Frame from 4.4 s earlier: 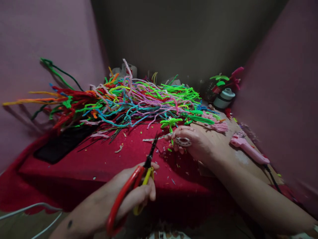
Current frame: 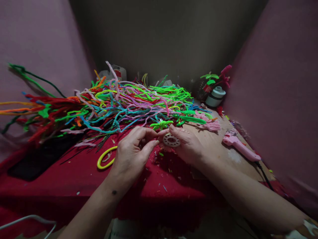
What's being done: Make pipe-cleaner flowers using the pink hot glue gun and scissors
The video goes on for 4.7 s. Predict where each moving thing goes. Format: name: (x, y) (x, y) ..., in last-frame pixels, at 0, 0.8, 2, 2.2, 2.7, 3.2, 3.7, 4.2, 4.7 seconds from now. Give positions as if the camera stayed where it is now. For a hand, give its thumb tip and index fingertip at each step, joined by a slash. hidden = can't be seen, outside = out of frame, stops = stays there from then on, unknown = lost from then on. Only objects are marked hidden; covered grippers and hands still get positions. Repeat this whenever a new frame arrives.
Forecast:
green pipe-cleaner flower: (161, 126) (163, 126) (161, 120) (165, 115) (168, 116) (172, 119) (171, 121) (172, 122) (175, 119)
left hand: (158, 141)/(158, 138) (166, 134)/(163, 141) unknown
right hand: (169, 125)/(160, 137) (166, 135)/(156, 138) (168, 132)/(169, 135) (170, 129)/(168, 129) (170, 127)/(167, 126) (171, 125)/(168, 124) (169, 128)/(169, 125) (170, 130)/(169, 130) (174, 125)/(175, 124)

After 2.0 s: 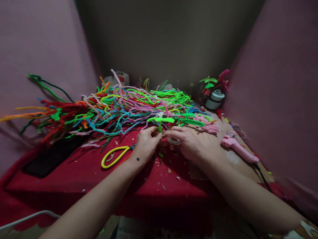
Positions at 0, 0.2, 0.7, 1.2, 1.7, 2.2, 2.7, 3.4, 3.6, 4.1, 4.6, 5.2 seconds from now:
green pipe-cleaner flower: (160, 122) (164, 118) (167, 118) (171, 121) (169, 123) (170, 124) (173, 121) (180, 102) (180, 105) (179, 110) (177, 109) (179, 110)
small white tape roll: (174, 140) (174, 137) (174, 138) hidden hidden hidden hidden (182, 120) (181, 121) (180, 125) stops
right hand: (167, 134)/(168, 137) (169, 131)/(166, 131) (168, 129)/(166, 128) (169, 127)/(166, 127) (168, 130)/(167, 127) (168, 132)/(167, 132) (172, 127)/(173, 126) (179, 110)/(179, 110) (178, 114)/(177, 112) (176, 117)/(176, 115) (176, 116)/(173, 119) (178, 116)/(176, 119)

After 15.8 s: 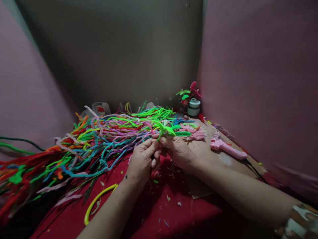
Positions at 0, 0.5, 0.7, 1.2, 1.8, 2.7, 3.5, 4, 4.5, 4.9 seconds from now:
left hand: (162, 140)/(161, 147) (163, 145)/(162, 153) (160, 149)/(161, 154) (164, 143)/(161, 152) (163, 144)/(163, 149) (161, 148)/(166, 140) (164, 145)/(164, 151) (161, 149)/(163, 155) (164, 147)/(164, 148) (157, 144)/(165, 145)
right hand: (161, 139)/(154, 139) (161, 139)/(161, 142) (161, 140)/(160, 142) (161, 139)/(157, 143) (162, 139)/(162, 144) (164, 137)/(162, 141) (161, 141)/(161, 144) (162, 144)/(160, 149) (162, 138)/(166, 145) (163, 134)/(168, 140)

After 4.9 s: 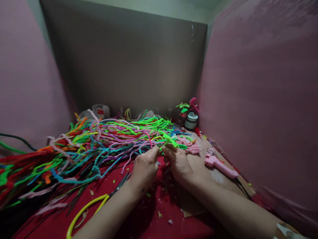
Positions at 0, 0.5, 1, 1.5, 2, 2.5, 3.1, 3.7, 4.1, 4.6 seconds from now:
green pipe-cleaner flower: (167, 141) (168, 141) (161, 140) (162, 138) (163, 140) (163, 140) (165, 140) (168, 141) (167, 141) (167, 138)
left hand: (155, 155)/(161, 157) (154, 156)/(160, 155) (161, 150)/(159, 157) (160, 150)/(160, 157) (160, 155)/(163, 160) (159, 153)/(160, 159) (161, 152)/(159, 158) (159, 158)/(161, 162) (159, 154)/(162, 159) (161, 150)/(159, 158)
right hand: (162, 146)/(166, 153) (161, 146)/(167, 157) (159, 152)/(160, 152) (161, 149)/(159, 151) (161, 151)/(159, 152) (160, 150)/(158, 153) (162, 150)/(157, 149) (162, 147)/(162, 151) stops

